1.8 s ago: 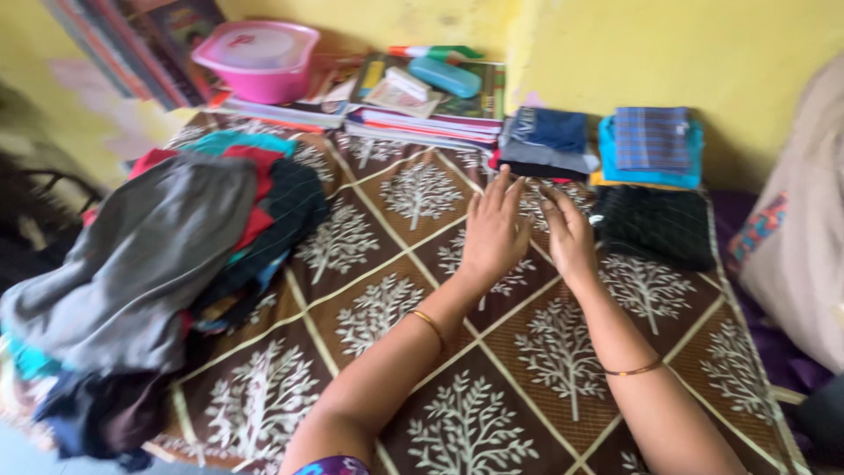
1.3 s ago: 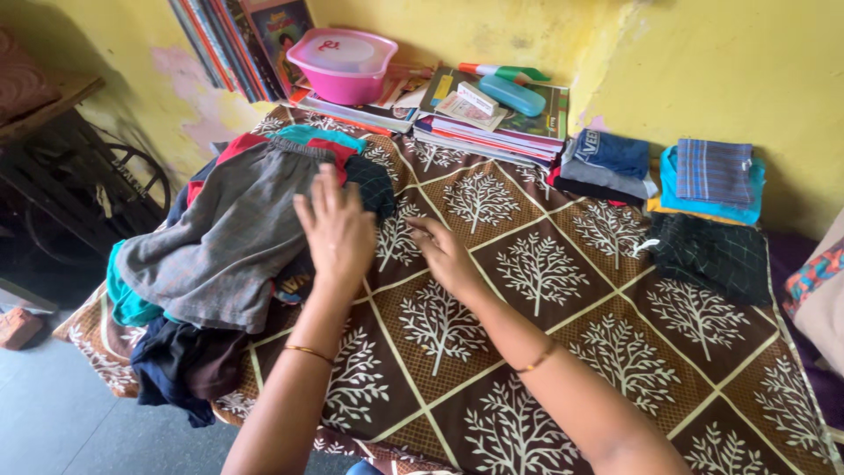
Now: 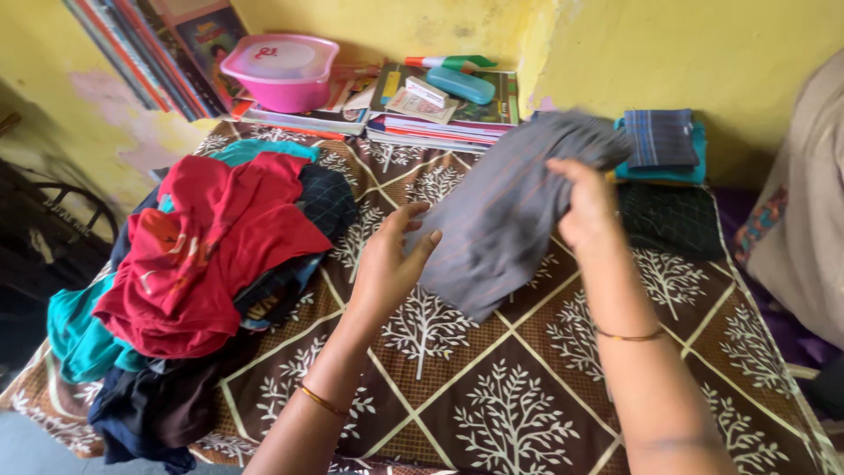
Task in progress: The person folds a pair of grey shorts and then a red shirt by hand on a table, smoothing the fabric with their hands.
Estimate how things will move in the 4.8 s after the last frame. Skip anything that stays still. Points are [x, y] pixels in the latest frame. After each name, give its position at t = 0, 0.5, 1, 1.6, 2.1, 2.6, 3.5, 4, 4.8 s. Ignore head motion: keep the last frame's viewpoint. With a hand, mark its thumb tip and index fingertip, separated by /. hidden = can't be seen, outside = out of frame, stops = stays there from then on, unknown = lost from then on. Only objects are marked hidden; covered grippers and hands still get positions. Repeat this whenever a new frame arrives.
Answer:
grey shorts: [512, 211] [521, 272] [553, 273] [524, 256] [675, 217] [723, 116] [531, 278] [523, 272] [529, 279]
left hand: [438, 236]/[423, 206] [424, 201]/[432, 210] [452, 248]/[458, 232] [389, 194]/[374, 170] [489, 159]/[507, 115] [518, 62]/[533, 37] [454, 256]/[425, 245] [449, 235]/[447, 233] [442, 304]/[443, 303]
right hand: [551, 160]/[549, 149] [493, 242]/[486, 203] [482, 244]/[473, 227] [583, 205]/[583, 157] [799, 181]/[802, 150] [807, 185]/outside [576, 255]/[569, 251] [554, 296]/[556, 288] [549, 322]/[561, 319]

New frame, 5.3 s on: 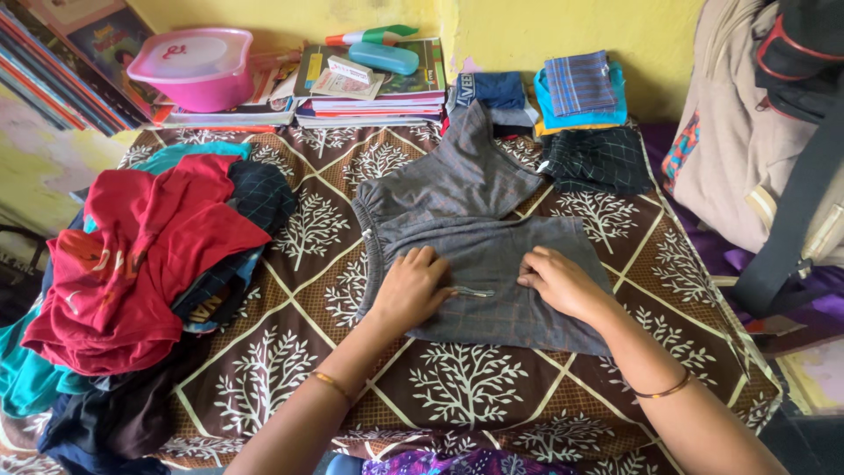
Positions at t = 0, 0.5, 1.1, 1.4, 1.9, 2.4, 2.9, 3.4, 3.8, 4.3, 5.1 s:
left hand: [455, 293]/[444, 269] [459, 273]/[443, 266] [491, 291]/[477, 279] [491, 286]/[475, 274] [482, 298]/[466, 281] [496, 300]/[485, 285] [490, 342]/[478, 322] [495, 275]/[490, 256] [488, 289]/[496, 259] [494, 282]/[488, 272] [402, 242]/[367, 241]
right hand: [519, 280]/[528, 274] [533, 274]/[545, 268] [528, 278]/[546, 273] [532, 288]/[549, 281] [563, 271]/[575, 265] [579, 267]/[593, 254] [590, 291]/[601, 281] [555, 250]/[565, 232] [599, 293]/[598, 286] [514, 226]/[522, 229] [493, 234]/[502, 235]

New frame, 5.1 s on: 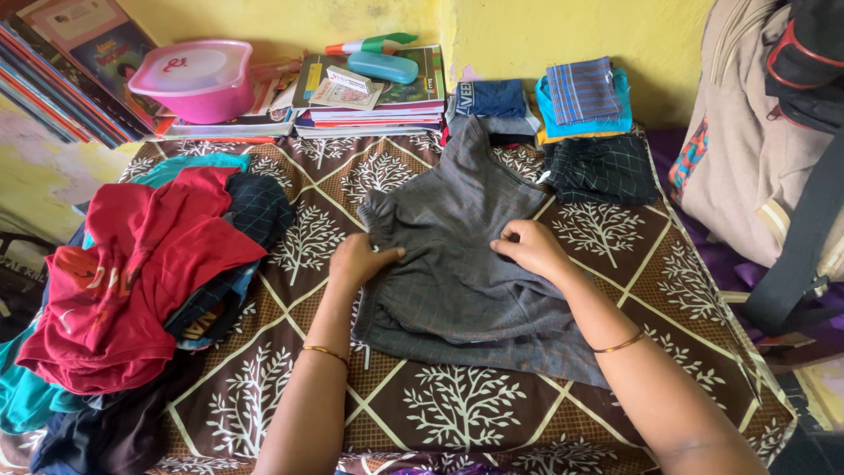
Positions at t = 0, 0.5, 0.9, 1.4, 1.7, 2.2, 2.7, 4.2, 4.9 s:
grey shorts: [462, 264] [462, 233] [466, 192] [457, 208] [499, 230] [452, 255] [448, 254] [426, 238] [432, 256]
left hand: [403, 254]/[368, 253] [369, 193]/[351, 145] [327, 165]/[320, 127] [346, 159]/[299, 113] [391, 188]/[340, 128] [340, 227]/[307, 213] [362, 265]/[332, 261] [318, 167]/[315, 159] [326, 247]/[328, 247]
right hand: [495, 246]/[504, 247] [532, 182]/[530, 164] [565, 151]/[567, 129] [579, 172]/[577, 150] [675, 167]/[669, 141] [501, 176]/[494, 164] [518, 233]/[516, 228] [514, 234]/[514, 220] [501, 332]/[501, 309]

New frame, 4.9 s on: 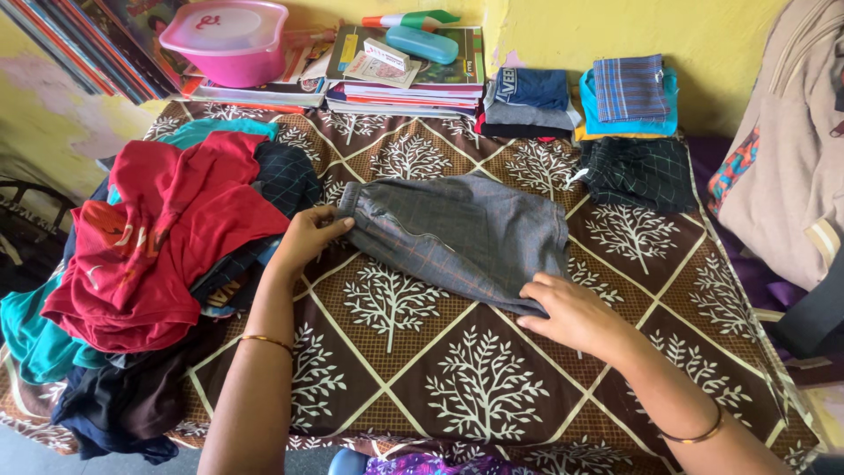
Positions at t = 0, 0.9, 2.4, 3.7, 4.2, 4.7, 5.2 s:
grey shorts: [459, 240] [460, 234] [470, 228] [473, 255] stops
left hand: [351, 222]/[351, 222] [350, 213]/[351, 211] [348, 231]/[349, 242] [470, 249]/[449, 208] [473, 250]/[450, 206] [417, 230]/[383, 198] [450, 251]/[430, 213]
right hand: [525, 322]/[526, 300] [536, 298]/[534, 281] [582, 270]/[573, 262] [510, 212]/[529, 185] [473, 240]/[479, 203] [483, 226]/[495, 191] [472, 232]/[484, 200]

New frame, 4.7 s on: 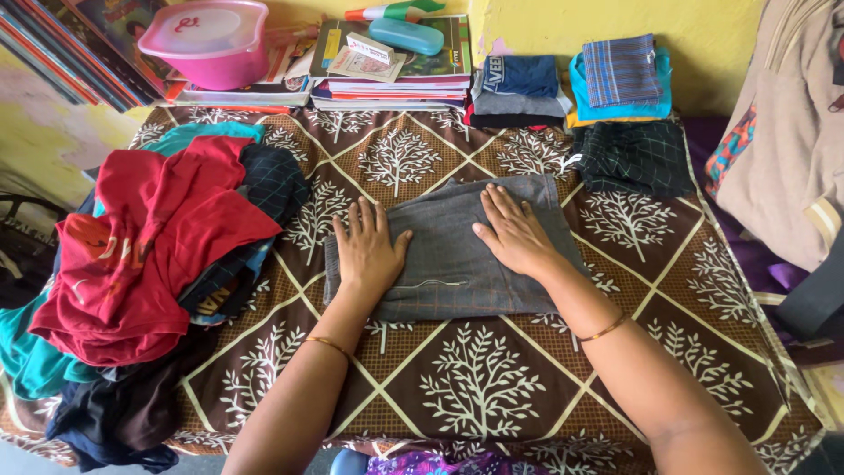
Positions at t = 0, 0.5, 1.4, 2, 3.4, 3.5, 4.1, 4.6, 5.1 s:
left hand: [408, 232]/[373, 201] [442, 252]/[421, 214] [407, 251]/[377, 214] [456, 249]/[437, 214] [433, 241]/[426, 204] [435, 236]/[419, 203] [436, 239]/[418, 203] [436, 242]/[414, 204] [427, 242]/[400, 206]
right hand: [475, 225]/[487, 189] [464, 232]/[475, 199] [455, 248]/[468, 209] [462, 245]/[474, 207] [434, 246]/[442, 213] [446, 232]/[457, 201] [426, 227]/[435, 193] [433, 224]/[444, 188] [508, 198]/[526, 170]

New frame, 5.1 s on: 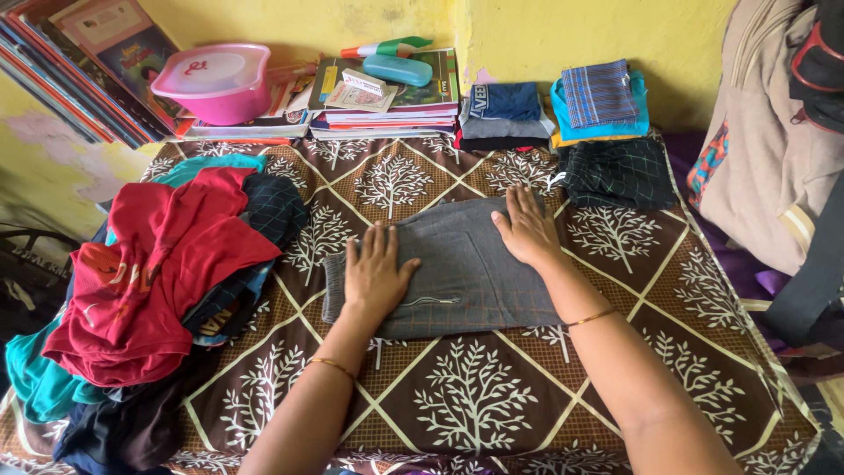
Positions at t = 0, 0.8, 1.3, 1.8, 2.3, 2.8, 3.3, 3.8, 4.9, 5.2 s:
left hand: [418, 255]/[391, 221] [440, 262]/[424, 227] [444, 258]/[422, 226] [450, 260]/[424, 225] [449, 259]/[423, 223] [448, 261]/[421, 224] [419, 251]/[385, 222] [425, 254]/[417, 220] [431, 232]/[417, 217] [419, 239]/[422, 218]
right hand: [496, 211]/[513, 184] [456, 240]/[474, 205] [475, 250]/[494, 220] [499, 240]/[523, 211] stops

